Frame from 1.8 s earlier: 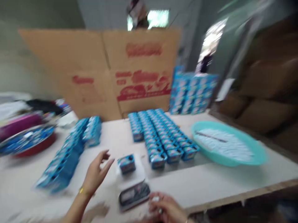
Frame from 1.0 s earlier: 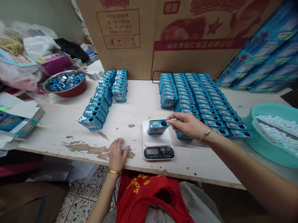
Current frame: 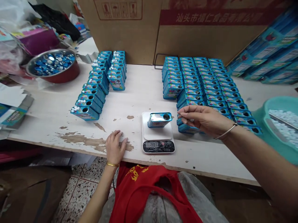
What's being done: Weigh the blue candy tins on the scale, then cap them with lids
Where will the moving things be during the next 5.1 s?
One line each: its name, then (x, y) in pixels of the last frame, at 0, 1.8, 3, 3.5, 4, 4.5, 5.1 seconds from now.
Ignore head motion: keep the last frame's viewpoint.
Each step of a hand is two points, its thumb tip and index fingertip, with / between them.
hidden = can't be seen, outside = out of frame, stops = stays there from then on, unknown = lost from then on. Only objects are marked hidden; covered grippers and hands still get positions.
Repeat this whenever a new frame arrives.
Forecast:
handful of white candies: hidden hidden (238, 112) (171, 112) (187, 119) (172, 109) (179, 118)
left hand: (126, 139)/(123, 134) (153, 136)/(151, 121) (129, 143)/(125, 135) (128, 143)/(125, 137) stops

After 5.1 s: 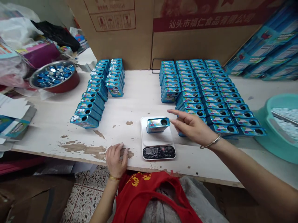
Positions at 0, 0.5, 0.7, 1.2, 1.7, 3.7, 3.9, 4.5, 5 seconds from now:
blue candy tin: (115, 89) (115, 89) (115, 89) (115, 89) (115, 89) (111, 91) (115, 91) (160, 123) (159, 124)
handful of white candies: (176, 125) (184, 133) (194, 144) hidden hidden hidden hidden (190, 160) (192, 148)
left hand: (127, 150)/(124, 146) (127, 150)/(125, 146) (127, 150)/(125, 146) (129, 147)/(126, 142) (130, 148)/(127, 143) (116, 90)/(115, 87) (121, 91)/(121, 90) (170, 124)/(164, 115) (133, 143)/(131, 138)
right hand: (169, 122)/(165, 116) (182, 124)/(177, 125) (192, 133)/(190, 141) (199, 182)/(192, 172) (198, 182)/(185, 177) unknown

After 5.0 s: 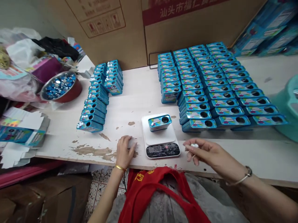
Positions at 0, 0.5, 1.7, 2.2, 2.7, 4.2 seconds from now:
blue candy tin: (160, 123) (160, 123) (152, 119) (169, 101) stops
handful of white candies: hidden hidden hidden hidden (273, 98) (186, 119)
left hand: (135, 143)/(133, 139) (138, 137)/(138, 132) (160, 123)/(160, 108) (134, 127)/(130, 118) (136, 148)/(133, 139) (136, 148)/(134, 142)
right hand: (186, 147)/(184, 147) (159, 121)/(158, 118) outside unknown

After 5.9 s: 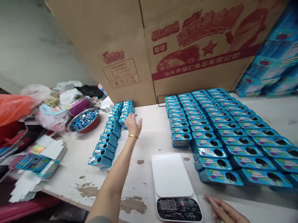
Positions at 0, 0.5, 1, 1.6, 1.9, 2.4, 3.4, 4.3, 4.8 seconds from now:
blue candy tin: (126, 121) (137, 136) (151, 161) stops
white digital scale: (175, 187) (165, 181) (155, 182) (155, 179) (158, 181) stops
handful of white candies: hidden hidden (197, 206) (189, 207) (174, 172) hidden hidden hidden hidden
left hand: (143, 121)/(139, 117) (139, 137)/(137, 137) (151, 164)/(148, 154) (150, 212)/(143, 195) (153, 213)/(146, 205) (144, 204)/(144, 192) (140, 192)/(139, 182) (132, 160)/(132, 151) (132, 170)/(131, 163)

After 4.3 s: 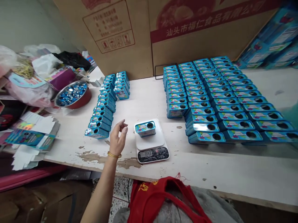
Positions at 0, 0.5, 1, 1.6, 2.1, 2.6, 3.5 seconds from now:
blue candy tin: (145, 129) (145, 129) (145, 129) (151, 125) (176, 117) stops
blue candy tin: (122, 93) (122, 93) (122, 93) (122, 93) (122, 93) (120, 95) (149, 132)
left hand: (126, 128)/(126, 121) (126, 138)/(125, 132) (129, 141)/(129, 135) (154, 129)/(154, 119) (163, 107)/(160, 96) (122, 96)/(123, 95) (121, 106)/(122, 102)

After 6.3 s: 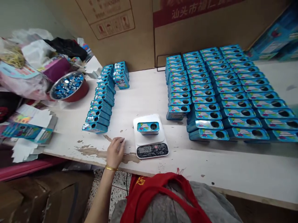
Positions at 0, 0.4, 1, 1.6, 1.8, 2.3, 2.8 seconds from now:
left hand: (124, 142)/(126, 140) (128, 149)/(128, 144) stops

